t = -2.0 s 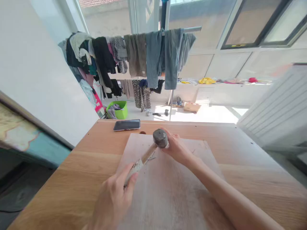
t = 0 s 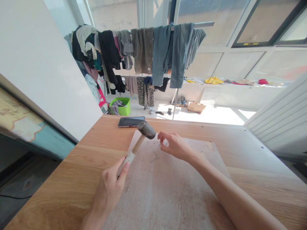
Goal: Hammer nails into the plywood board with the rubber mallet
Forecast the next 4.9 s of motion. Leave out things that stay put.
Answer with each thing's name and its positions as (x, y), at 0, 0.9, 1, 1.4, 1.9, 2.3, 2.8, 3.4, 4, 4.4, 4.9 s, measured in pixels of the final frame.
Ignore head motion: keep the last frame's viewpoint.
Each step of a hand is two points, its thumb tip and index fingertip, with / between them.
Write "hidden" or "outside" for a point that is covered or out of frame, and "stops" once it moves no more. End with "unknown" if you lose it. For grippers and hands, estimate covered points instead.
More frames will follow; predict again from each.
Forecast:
rubber mallet: (136, 147) (143, 155) (143, 155) (134, 148) (134, 148) (133, 149) (133, 148) (134, 149) (136, 152) (139, 154) (130, 151)
steel nail: hidden (156, 154) (156, 154) (156, 154) (156, 144) (156, 137) (155, 140) (155, 141) (156, 142) stops
left hand: (128, 162)/(131, 163) (133, 170)/(136, 164) (133, 170)/(136, 164) (127, 166)/(130, 163) (126, 164)/(129, 162) (126, 164)/(130, 169) (126, 165)/(130, 169) (126, 165)/(130, 171) (125, 172)/(129, 167) (129, 171)/(131, 164) (121, 169)/(122, 164)
right hand: (164, 145)/(159, 141) (163, 146)/(156, 131) (164, 146)/(156, 131) (158, 150)/(156, 147) (162, 159)/(157, 161) (158, 137)/(154, 137) (157, 141)/(153, 141) (156, 142)/(152, 136) (157, 142)/(153, 132) stops

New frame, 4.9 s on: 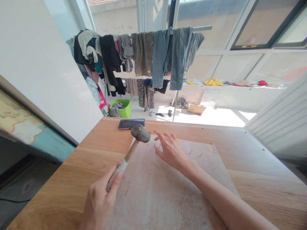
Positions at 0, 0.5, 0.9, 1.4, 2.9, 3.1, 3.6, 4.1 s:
rubber mallet: (130, 154) (116, 152) (119, 153) (119, 154) (126, 157) (129, 157) (132, 162) (169, 194)
steel nail: (155, 165) (152, 151) (150, 141) (148, 142) hidden hidden hidden (146, 146)
left hand: (120, 172)/(122, 167) (109, 170)/(111, 175) (110, 170)/(114, 165) (110, 170)/(116, 168) (115, 176)/(119, 168) (118, 176)/(122, 167) (118, 189)/(120, 173) (146, 211)/(153, 198)
right hand: (157, 146)/(152, 133) (162, 164)/(154, 163) (154, 143)/(146, 138) (152, 142)/(145, 135) (149, 145)/(144, 133) (152, 145)/(145, 133) (155, 147)/(147, 131) (223, 186)/(216, 173)

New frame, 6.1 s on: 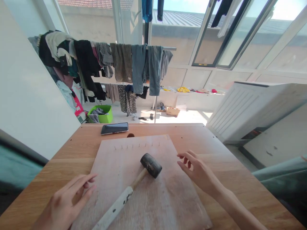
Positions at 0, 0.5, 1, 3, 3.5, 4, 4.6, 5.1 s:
left hand: (96, 180)/(97, 172) (115, 145)/(118, 141) (122, 145)/(125, 143) (83, 205)/(92, 195) (93, 222)/(100, 195) (100, 222)/(104, 193) (42, 209)/(51, 190) (43, 217)/(48, 191)
right hand: (178, 160)/(176, 159) (155, 142)/(152, 142) (147, 145)/(146, 149) unknown

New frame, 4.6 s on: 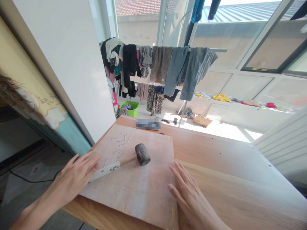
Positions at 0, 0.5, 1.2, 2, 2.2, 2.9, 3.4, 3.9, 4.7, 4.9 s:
rubber mallet: (120, 164) (120, 164) (120, 164) (120, 164) (120, 164) (121, 155) (122, 150) (124, 154) (127, 157) (126, 157)
steel nail: (116, 137) (116, 137) (116, 137) (116, 137) (116, 137) (116, 137) (116, 137) (132, 140) (157, 143) (157, 143)
left hand: (100, 169)/(103, 158) (99, 176)/(102, 158) (157, 208)/(154, 184) (151, 211)/(151, 189) (154, 210)/(151, 189) unknown
right hand: (171, 186)/(169, 167) (164, 189)/(161, 169) (230, 201)/(226, 192) (229, 197)/(224, 191) (229, 198)/(223, 191) (231, 199)/(226, 191) (170, 157)/(166, 156) (156, 148)/(153, 147) (161, 144)/(158, 141) (162, 144)/(159, 143)

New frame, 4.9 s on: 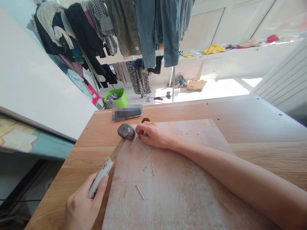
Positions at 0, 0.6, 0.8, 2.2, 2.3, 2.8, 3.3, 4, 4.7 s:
rubber mallet: (111, 160) (107, 163) (106, 162) (112, 157) (112, 157) (112, 156) (113, 157) (111, 158) (122, 156)
left hand: (104, 177)/(104, 175) (101, 183)/(99, 181) (100, 182)/(98, 179) (105, 176)/(104, 175) (106, 176)/(105, 175) (105, 176)/(104, 176) (105, 176)/(105, 174) (104, 177)/(101, 177) (114, 174)/(113, 174)
right hand: (143, 135)/(138, 136) (143, 137)/(133, 127) (142, 137)/(131, 125) (149, 149)/(146, 149) (152, 147)/(146, 148) (155, 145)/(152, 146) (155, 132)/(149, 132) (150, 135)/(141, 129) (149, 135)/(139, 125)

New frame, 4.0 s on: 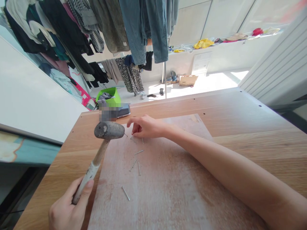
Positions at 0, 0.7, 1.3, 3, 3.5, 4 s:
rubber mallet: (96, 162) (106, 159) (100, 161) hidden (108, 159) (96, 159)
left hand: (89, 182)/(88, 182) (98, 178)/(99, 178) (95, 182)/(95, 185) unknown
right hand: (136, 135)/(127, 130) (136, 135)/(125, 125) (149, 138)/(140, 132) (143, 136)/(137, 129) (144, 136)/(137, 130) (131, 141)/(130, 146)

